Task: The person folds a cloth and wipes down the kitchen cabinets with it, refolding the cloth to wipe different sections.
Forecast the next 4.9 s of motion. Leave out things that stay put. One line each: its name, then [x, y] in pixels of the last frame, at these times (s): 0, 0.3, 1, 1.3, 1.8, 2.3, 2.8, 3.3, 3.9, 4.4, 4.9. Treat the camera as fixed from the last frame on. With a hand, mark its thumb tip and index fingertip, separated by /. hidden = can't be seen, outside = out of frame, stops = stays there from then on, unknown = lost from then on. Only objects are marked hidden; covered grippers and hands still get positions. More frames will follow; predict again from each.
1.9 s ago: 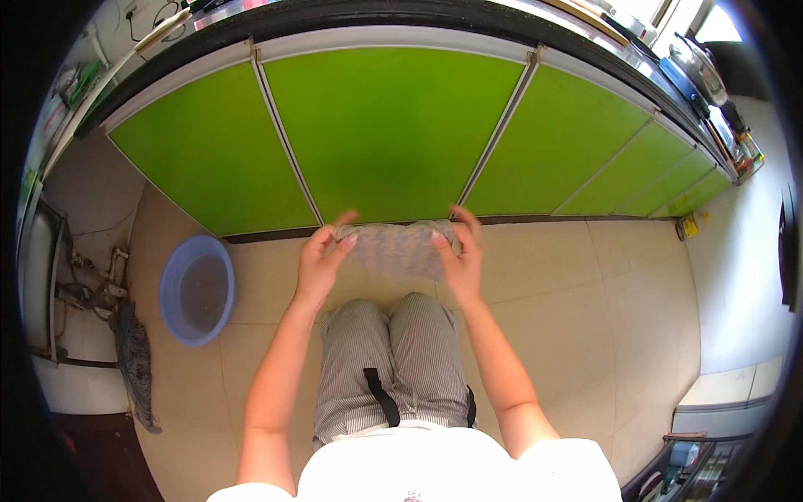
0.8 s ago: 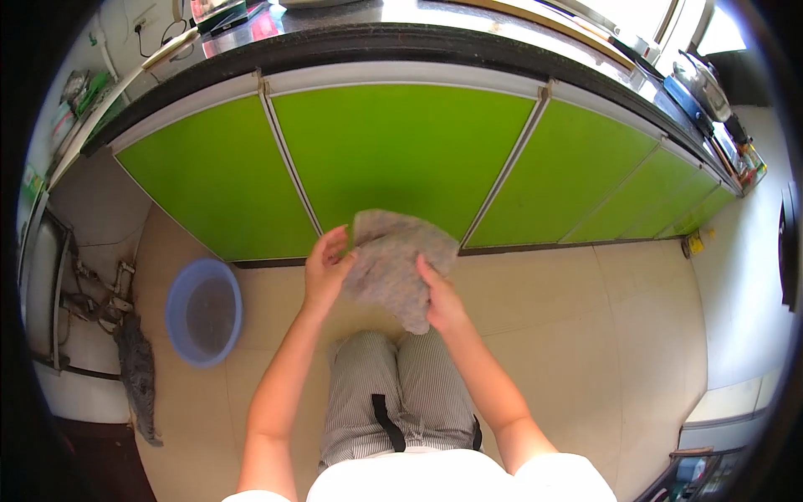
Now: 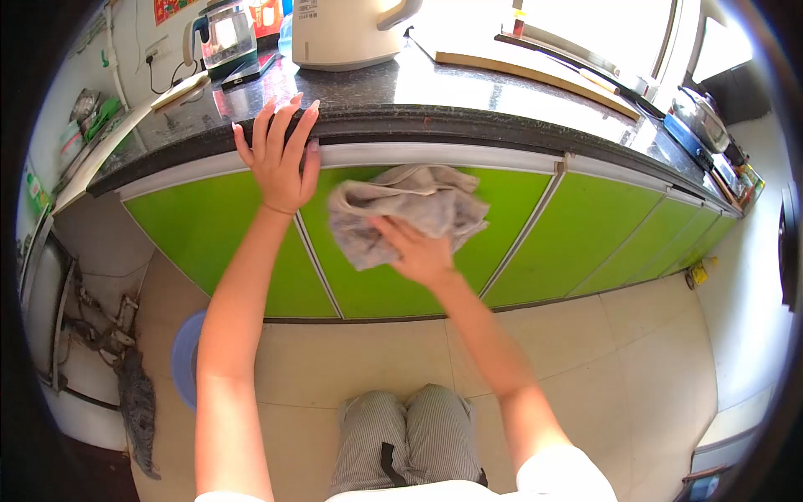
grey cleaning cloth: [408, 211] [519, 184] [418, 215] [409, 210] [413, 239] [378, 240] [379, 260] [371, 267] [376, 316] [436, 315] [360, 291]
left hand: [310, 142]/[317, 109] [306, 145]/[314, 111] [304, 150]/[315, 109] [304, 151]/[314, 109] [304, 150]/[311, 109] [305, 149]/[316, 110] [297, 153]/[314, 113] [300, 155]/[299, 112] [298, 154]/[299, 116] [296, 155]/[295, 115] [300, 149]/[306, 109]
right hand: [392, 259]/[378, 223] [483, 196]/[508, 165] [414, 229]/[402, 218] [383, 213]/[356, 201] [395, 247]/[361, 241] [345, 263]/[328, 236] [368, 259]/[352, 249] [354, 281]/[333, 273] [352, 329]/[339, 322] [424, 326]/[420, 322] [328, 313]/[310, 306]

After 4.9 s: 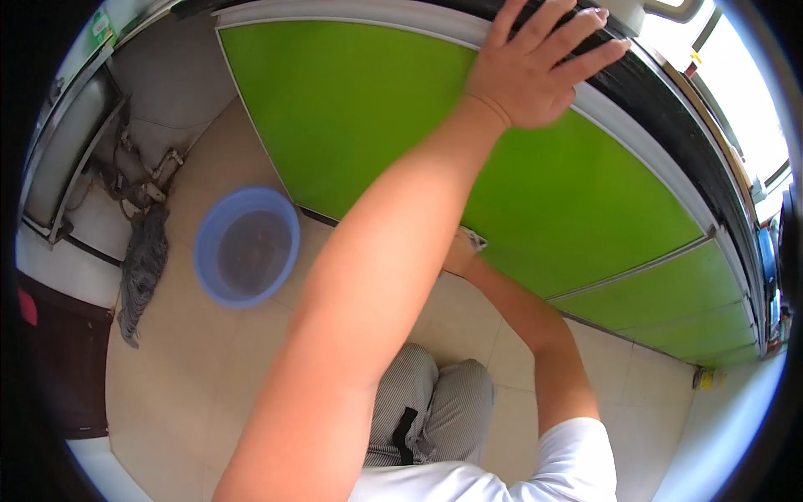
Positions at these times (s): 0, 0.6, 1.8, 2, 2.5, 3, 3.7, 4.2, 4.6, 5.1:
grey cleaning cloth: [474, 241] [460, 271] [505, 312] [504, 312] [507, 347] [565, 256] [566, 167] [555, 170] [627, 204] [676, 260]
left hand: [564, 66]/[618, 38] [566, 70]/[622, 44] [486, 308]/[497, 295] [480, 345]/[483, 321] [483, 333]/[492, 318] [520, 208]/[530, 181] [550, 157]/[562, 116] [511, 157]/[526, 116] [610, 197]/[630, 161] [672, 255]/[693, 239]
right hand: [425, 249]/[410, 233] [448, 284]/[439, 274] [503, 329]/[517, 313] [496, 331]/[503, 320] [524, 353]/[528, 344] [607, 253]/[625, 249] [608, 149]/[647, 142] [534, 167]/[552, 127] [623, 205]/[636, 174] [675, 255]/[694, 243]

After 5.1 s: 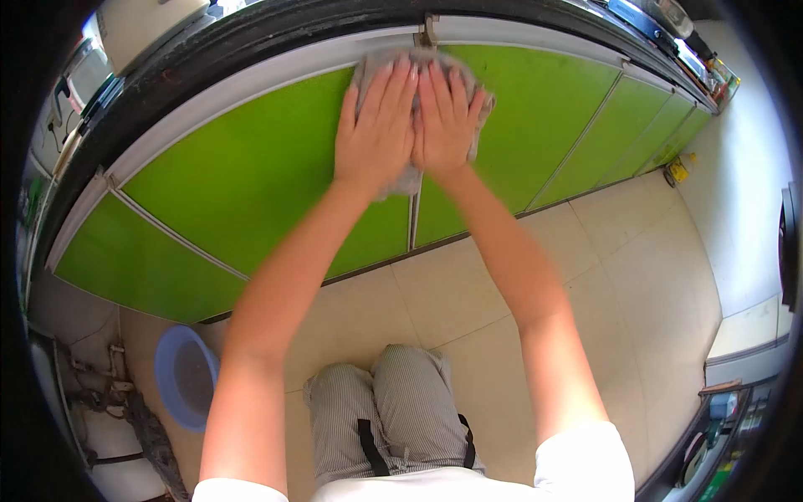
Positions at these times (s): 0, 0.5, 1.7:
grey cleaning cloth: [417, 115] [415, 197] [427, 214]
left hand: [406, 116]/[408, 75] [397, 210]/[405, 191] [418, 237]/[429, 219]
right hand: [415, 111]/[420, 76] [413, 201]/[410, 187] [419, 225]/[430, 206]

